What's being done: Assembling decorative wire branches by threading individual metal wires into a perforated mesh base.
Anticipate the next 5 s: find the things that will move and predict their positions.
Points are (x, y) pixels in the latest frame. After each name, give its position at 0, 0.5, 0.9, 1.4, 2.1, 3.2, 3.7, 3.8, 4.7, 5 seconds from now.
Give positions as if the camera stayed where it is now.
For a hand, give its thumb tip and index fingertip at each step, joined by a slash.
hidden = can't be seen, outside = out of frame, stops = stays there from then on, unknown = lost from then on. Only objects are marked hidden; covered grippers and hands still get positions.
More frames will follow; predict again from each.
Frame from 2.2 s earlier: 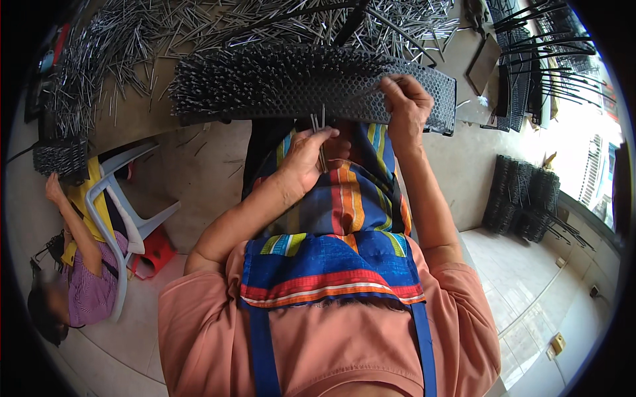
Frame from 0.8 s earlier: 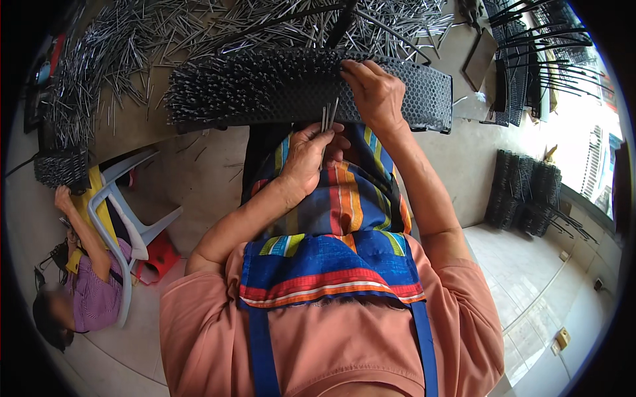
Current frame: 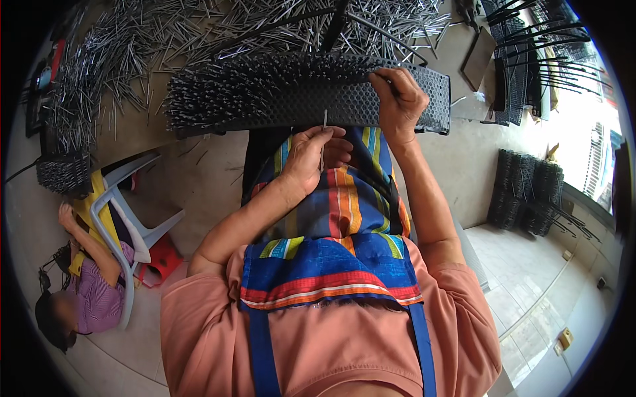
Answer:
small bunch of metal wires: (324, 137) (328, 138) (335, 137) (339, 133) (352, 118) hidden hidden hidden hidden hidden
left hand: (331, 130)/(345, 134) (335, 132)/(348, 134) (341, 131)/(355, 133) (347, 127)/(361, 129) (359, 121)/(365, 119) (253, 46)/(265, 35) (246, 61)/(245, 6) (253, 59)/(255, 5) (262, 45)/(276, 11) (252, 27)/(257, 13)
right hand: (375, 77)/(379, 74) (358, 78)/(360, 71) (361, 79)/(362, 69) (366, 91)/(360, 68) (361, 107)/(361, 106) (365, 88)/(366, 80) (361, 106)/(363, 102) stops

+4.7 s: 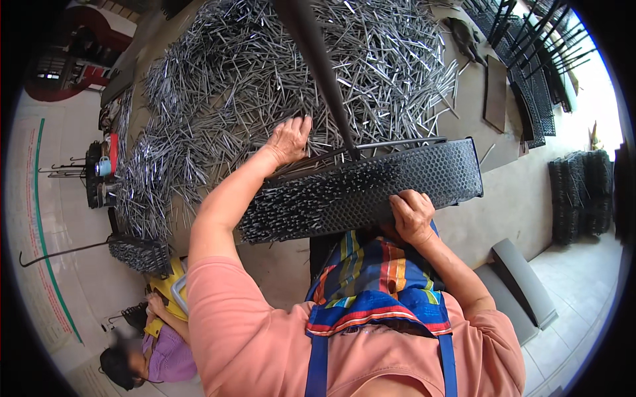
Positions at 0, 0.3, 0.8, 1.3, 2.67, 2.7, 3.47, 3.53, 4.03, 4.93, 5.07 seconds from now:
thick bundle of metal wires: hidden (293, 109) (262, 122) (275, 106) (307, 60) (308, 62) (337, 72) (340, 83) (312, 98) (214, 208) (212, 200)
left hand: (306, 149)/(307, 118) (292, 133)/(292, 120) (279, 132)/(259, 106) (286, 128)/(274, 103) (315, 41)/(313, 44) (311, 41)/(309, 44) (351, 103)/(356, 86) (348, 111)/(354, 94) (302, 110)/(304, 103) (219, 203)/(212, 202) (224, 201)/(218, 199)
right hand: (396, 205)/(394, 198) (397, 203)/(397, 197) (397, 202)/(396, 197) (396, 203)/(395, 197) (330, 78)/(326, 55) (336, 73)/(333, 55) (344, 52)/(323, 67) (339, 47)/(316, 57) (350, 82)/(350, 60) (397, 225)/(394, 223) (379, 244)/(377, 241)

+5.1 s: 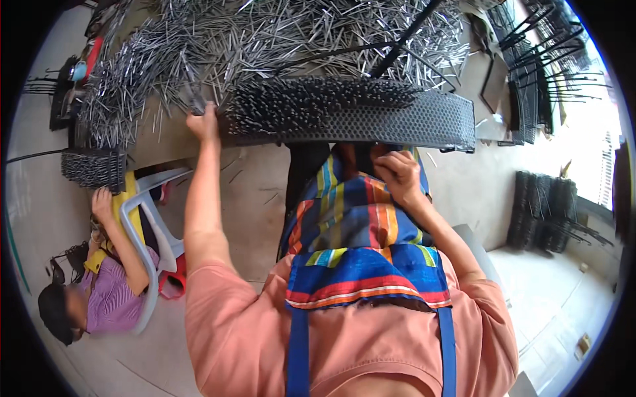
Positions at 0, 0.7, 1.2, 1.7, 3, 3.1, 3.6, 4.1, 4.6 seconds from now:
thick bundle of metal wires: (197, 102) (367, 203) (364, 166) (357, 164) (351, 158) (353, 158) (353, 157) (359, 157) (365, 159)
left hand: (209, 104)/(203, 103) (376, 217)/(386, 197) (377, 175)/(379, 159) (372, 174)/(372, 162) (370, 161)/(370, 154) (369, 159)/(369, 154) (371, 163)/(370, 155) (375, 165)/(373, 159) (379, 167)/(379, 157)
right hand: (382, 167)/(380, 163) (366, 173)/(341, 186) (380, 153)/(388, 161) (410, 124)/(404, 123) (387, 120)/(388, 125) (395, 109)/(396, 113) (389, 130)/(389, 135) (397, 102)/(399, 97) (396, 102)/(397, 98)

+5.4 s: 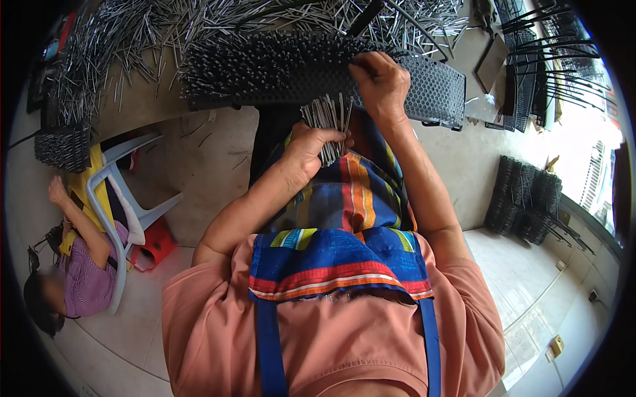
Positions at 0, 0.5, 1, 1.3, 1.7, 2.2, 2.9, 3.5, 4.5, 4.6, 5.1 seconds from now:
right hand: (355, 65)/(359, 59) (354, 64)/(360, 60) (381, 85)/(381, 86) (379, 68)/(380, 64) (371, 61)/(373, 55) (369, 81)/(369, 72) (397, 65)/(399, 63) (382, 67)/(384, 59) (405, 84)/(404, 86) (413, 74)/(413, 74) (411, 71)/(413, 67)

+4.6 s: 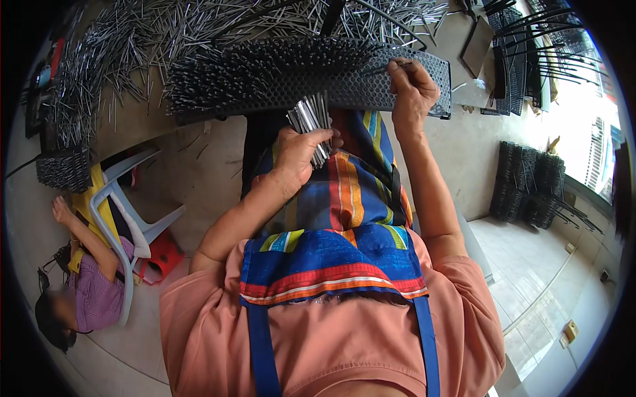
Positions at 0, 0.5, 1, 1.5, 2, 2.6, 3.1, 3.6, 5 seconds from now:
thick bundle of metal wires: (313, 126) (314, 127) (316, 129) (321, 131) (287, 132) (288, 131) (294, 131) stops
right hand: (389, 65)/(389, 65) (387, 63)/(388, 59) (373, 63)/(375, 59) (339, 110)/(340, 109) (305, 66)/(308, 62) (295, 63)/(296, 57) (307, 110)/(311, 110) (321, 65)/(324, 60) (317, 76)/(318, 71)

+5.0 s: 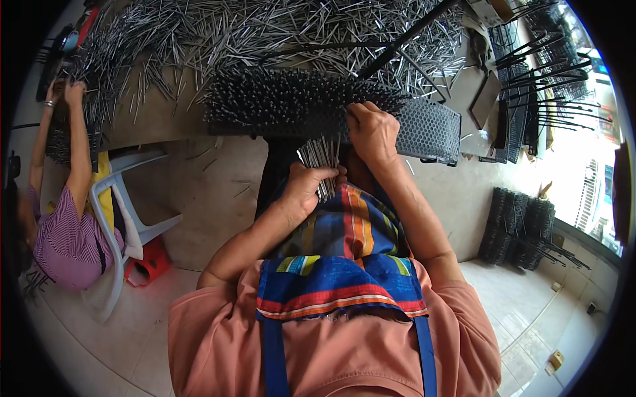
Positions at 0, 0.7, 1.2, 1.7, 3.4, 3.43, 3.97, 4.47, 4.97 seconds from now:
thick bundle of metal wires: (321, 165) (321, 167) (330, 177) (336, 189) (336, 162) (336, 162) (338, 161) (335, 161) (340, 161)
left hand: (337, 172)/(337, 162) (336, 173)/(337, 164) (345, 190)/(349, 169) (351, 199)/(352, 186) (349, 169)/(350, 163) (348, 169)/(349, 163) (351, 168)/(354, 159) stops
right hand: (350, 116)/(352, 111) (360, 109)/(360, 106) (352, 148)/(349, 128) (356, 177)/(351, 175) (362, 108)/(363, 102) (360, 107)/(361, 100) (367, 125)/(369, 118) (393, 112)/(395, 109) (394, 114)/(395, 108)

